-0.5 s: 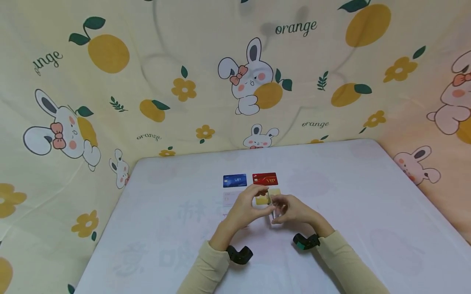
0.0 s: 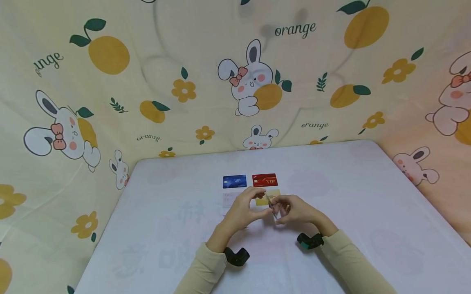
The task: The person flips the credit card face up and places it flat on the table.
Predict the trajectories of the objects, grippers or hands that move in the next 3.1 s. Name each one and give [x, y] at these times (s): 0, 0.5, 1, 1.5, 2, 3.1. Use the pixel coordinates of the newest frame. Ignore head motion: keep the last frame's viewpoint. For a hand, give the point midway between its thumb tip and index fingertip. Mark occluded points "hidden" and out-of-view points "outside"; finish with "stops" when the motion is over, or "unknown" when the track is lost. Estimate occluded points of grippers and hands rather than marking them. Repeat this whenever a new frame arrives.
left hand: [273, 201] [270, 204] [268, 206] [267, 211] [266, 213] [265, 218]
right hand: [278, 214] [282, 214] [286, 213] [288, 213] stops

